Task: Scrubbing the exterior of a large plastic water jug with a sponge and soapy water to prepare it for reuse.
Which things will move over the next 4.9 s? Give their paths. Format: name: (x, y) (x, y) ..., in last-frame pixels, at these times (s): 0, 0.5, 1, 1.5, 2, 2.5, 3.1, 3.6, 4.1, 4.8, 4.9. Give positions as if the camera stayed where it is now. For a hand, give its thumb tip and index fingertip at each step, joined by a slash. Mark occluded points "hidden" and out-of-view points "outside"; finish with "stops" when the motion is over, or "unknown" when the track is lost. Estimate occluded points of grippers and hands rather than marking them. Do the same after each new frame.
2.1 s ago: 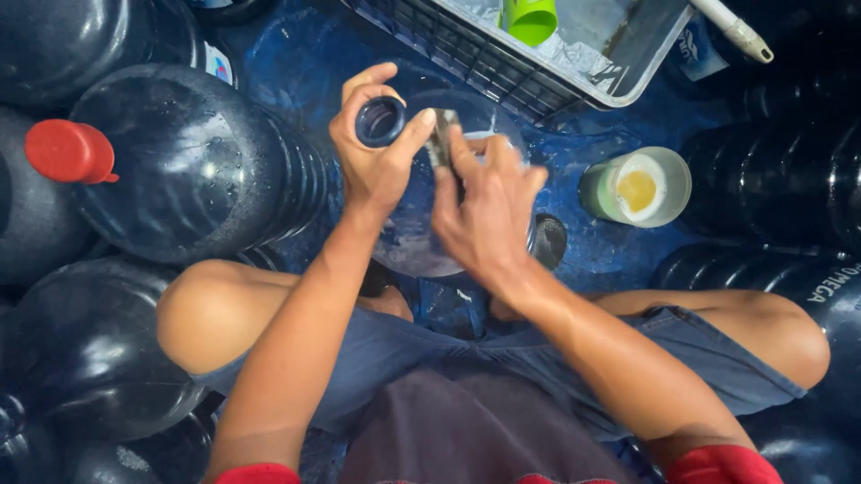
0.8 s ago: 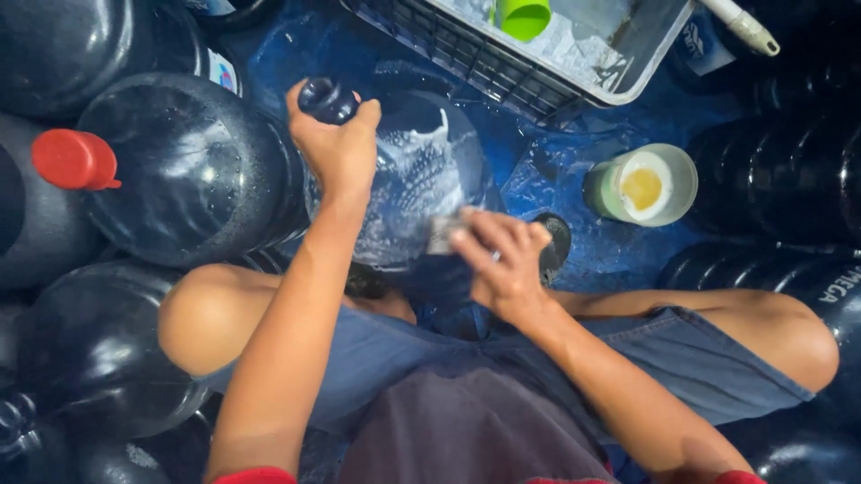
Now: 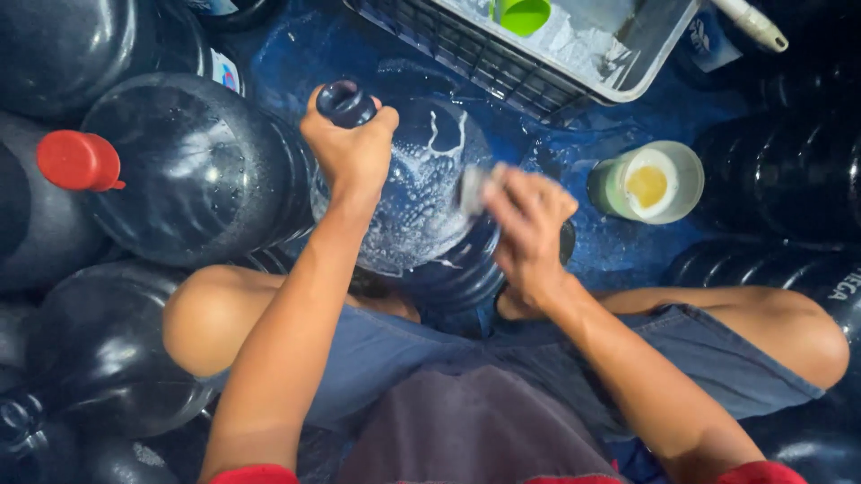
small gray sponge: (478, 190) (476, 182) (426, 255) (477, 204) (463, 168) (425, 222) (444, 150) (457, 172) (430, 127) (459, 206) (495, 166)
left hand: (385, 112)/(362, 93) (386, 108)/(366, 87) (363, 98)/(337, 78) (394, 124)/(376, 98) (404, 129)/(391, 102) (414, 150)/(404, 130) (432, 113)/(416, 114) (390, 99)/(363, 87) (414, 96)/(393, 93) (410, 115)/(353, 86) (403, 113)/(357, 88)
right hand: (498, 226)/(483, 187) (482, 225)/(478, 183) (448, 259)/(426, 258) (483, 241)/(484, 204) (480, 222)/(461, 167) (479, 253)/(424, 216) (437, 191)/(449, 137) (485, 227)/(459, 167) (431, 163)/(437, 115) (489, 235)/(462, 203) (502, 211)/(501, 161)

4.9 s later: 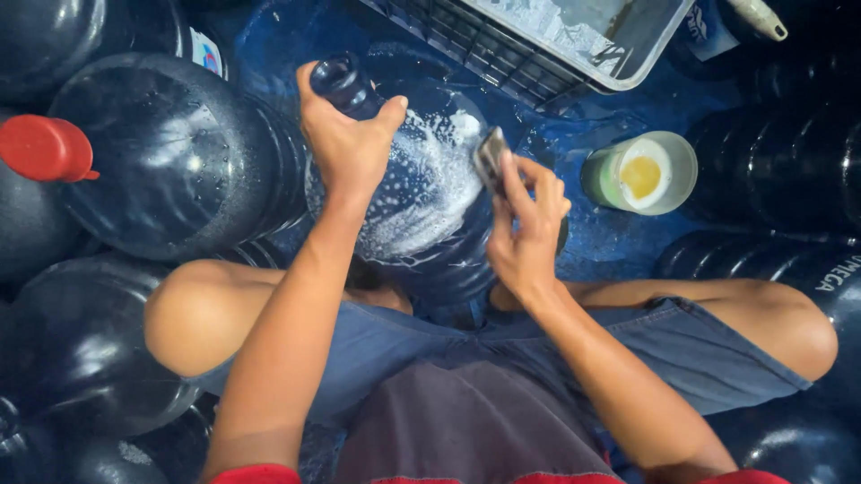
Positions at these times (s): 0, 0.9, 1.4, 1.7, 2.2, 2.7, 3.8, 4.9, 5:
small gray sponge: (492, 159) (425, 227) (423, 249) (415, 231) (453, 214) (468, 168) (494, 182) (499, 172) (465, 194)
left hand: (397, 103)/(347, 76) (376, 101)/(344, 69) (394, 126)/(370, 89) (391, 120)/(369, 83) (391, 120)/(375, 90) (411, 125)/(394, 98) (388, 119)/(374, 92) (394, 125)/(375, 92) (390, 144)/(377, 103)
right hand: (500, 205)/(500, 154) (439, 245)/(431, 228) (447, 260)/(431, 242) (451, 256)/(421, 222) (480, 243)/(461, 211) (491, 223)/(473, 160) (499, 224)/(502, 179) (510, 213)/(506, 171) (481, 231)/(471, 194)

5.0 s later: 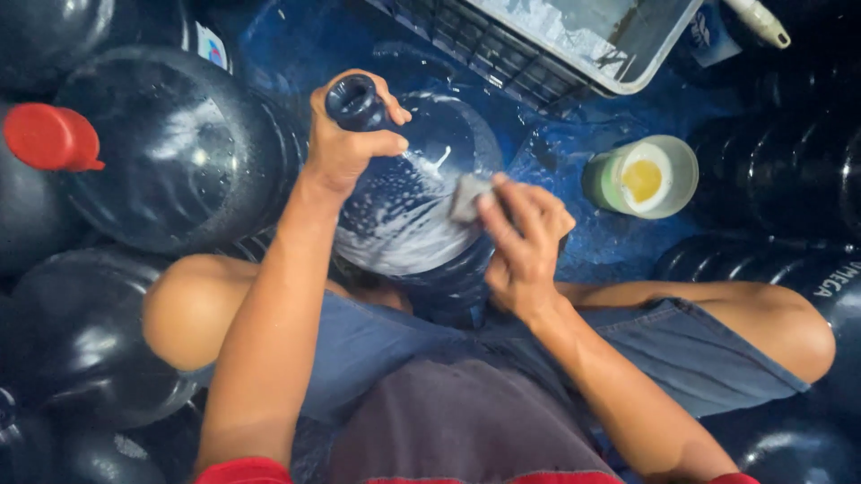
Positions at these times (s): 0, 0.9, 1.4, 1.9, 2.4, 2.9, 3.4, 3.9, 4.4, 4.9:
large blue plastic water jug: (414, 191) (420, 195) (415, 190) (420, 196) (423, 203) (430, 205) (425, 205) (424, 204) (402, 189) (410, 194)
small gray sponge: (471, 198) (483, 192) (462, 243) (497, 209) (446, 204) (462, 136) (439, 159) (482, 151) (443, 231) (471, 229)
left hand: (398, 146)/(386, 106) (405, 157)/(397, 115) (395, 151)/(389, 107) (412, 140)/(400, 116) (415, 144)/(410, 130) (432, 142)/(417, 66) (427, 144)/(390, 52) (433, 145)/(404, 53) (387, 99)/(325, 73) (392, 126)/(372, 105)
right hand: (486, 234)/(477, 197) (506, 220)/(489, 189) (473, 258)/(471, 244) (512, 236)/(509, 203) (489, 255)/(449, 201) (469, 167)/(468, 119) (436, 205)/(441, 150) (483, 200)/(483, 144) (467, 271)/(446, 229) (485, 245)/(468, 230)

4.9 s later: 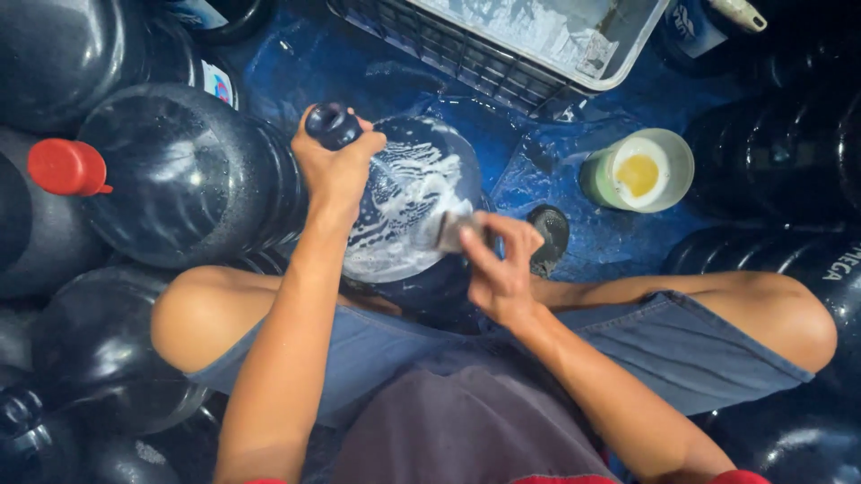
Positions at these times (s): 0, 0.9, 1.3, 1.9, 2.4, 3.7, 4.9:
large blue plastic water jug: (401, 202) (408, 198) (403, 193) (395, 195) (398, 192) (427, 195) (403, 188)
small gray sponge: (457, 231) (437, 191) (415, 208) (470, 221) (448, 190) (403, 235) (427, 228)
left hand: (378, 138)/(358, 121) (387, 131)/(372, 109) (378, 122)/(359, 99) (363, 126)/(348, 110) (368, 123)/(356, 109) (413, 122)/(386, 112) (372, 116)/(357, 99)
right hand: (474, 247)/(454, 233) (455, 238)/(437, 189) (445, 245)/(420, 203) (478, 243)/(473, 215) (463, 228)/(452, 193) (430, 271)/(406, 229) (443, 257)/(432, 228)

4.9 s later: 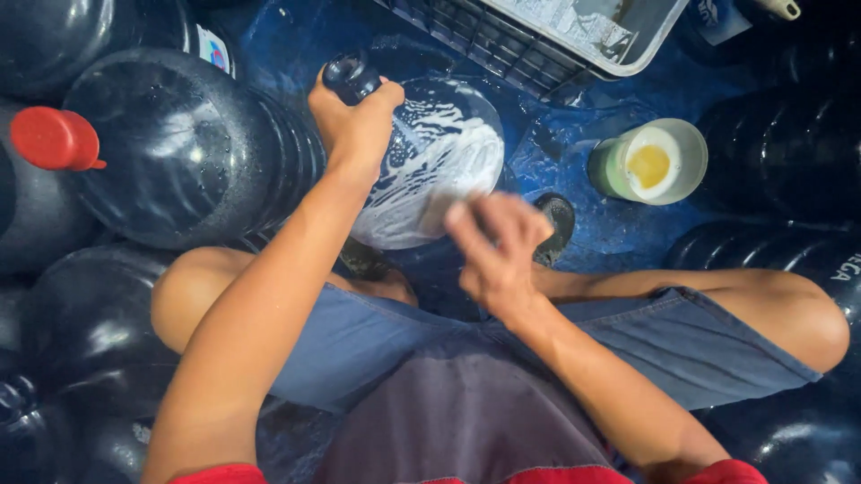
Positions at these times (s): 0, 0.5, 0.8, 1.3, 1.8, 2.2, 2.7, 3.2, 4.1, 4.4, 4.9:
large blue plastic water jug: (417, 169) (415, 175) (422, 176) (427, 178) (417, 170) (414, 167) (415, 169) (425, 179) (427, 191) (428, 191) (437, 192)
small gray sponge: (443, 212) (457, 219) (429, 225) (486, 153) (482, 190) (448, 230) (467, 229) (490, 135) (460, 164) (456, 182) (454, 112)
left hand: (388, 90)/(372, 71) (386, 120)/(374, 86) (400, 131)/(391, 94) (406, 134)/(395, 97) (385, 124)/(375, 84) (378, 118)/(369, 79) (380, 118)/(372, 80) (408, 127)/(395, 91) (426, 152)/(417, 130) (426, 154)/(421, 129) (443, 157)/(405, 40)
right hand: (458, 243)/(449, 212) (480, 253)/(459, 210) (465, 269)/(435, 219) (504, 196)/(492, 152) (492, 223)/(487, 192) (460, 238)/(452, 227) (485, 245)/(469, 224) (521, 190)/(492, 129) (494, 233)/(460, 161) (501, 230)/(457, 178) (474, 151)/(455, 99)

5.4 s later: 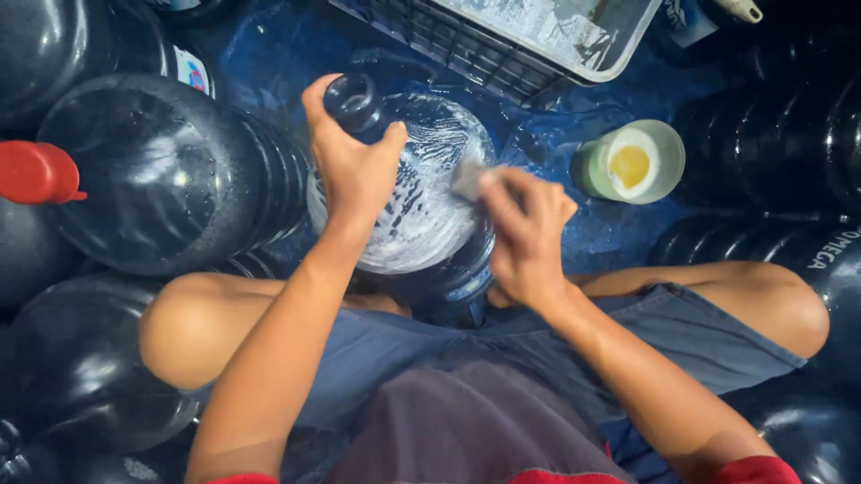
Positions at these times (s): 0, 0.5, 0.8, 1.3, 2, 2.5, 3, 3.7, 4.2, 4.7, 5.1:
large blue plastic water jug: (404, 191) (397, 190) (392, 189) (389, 185) (399, 188) (402, 184) (398, 185) (403, 199) (408, 198) (409, 204) (422, 207)
small gray sponge: (471, 180) (460, 171) (466, 167) (425, 247) (420, 200) (437, 234) (485, 181) (483, 181) (428, 191) (448, 204) (476, 143)
left hand: (393, 129)/(343, 83) (372, 113)/(348, 82) (365, 102)/(343, 81) (355, 103)/(335, 78) (376, 125)/(362, 90) (376, 121)/(363, 88) (367, 118)/(356, 83) (367, 150)/(363, 107) (387, 162)/(373, 120) (387, 182)/(379, 144) (407, 188)/(400, 150)
right hand: (494, 221)/(478, 180) (481, 218)/(464, 173) (481, 215)/(471, 170) (451, 249)/(423, 246) (453, 240)/(427, 193) (461, 246)/(441, 230) (489, 221)/(488, 181) (491, 217)/(489, 177) (475, 217)/(427, 185) (498, 228)/(451, 204) (512, 178)/(475, 138)

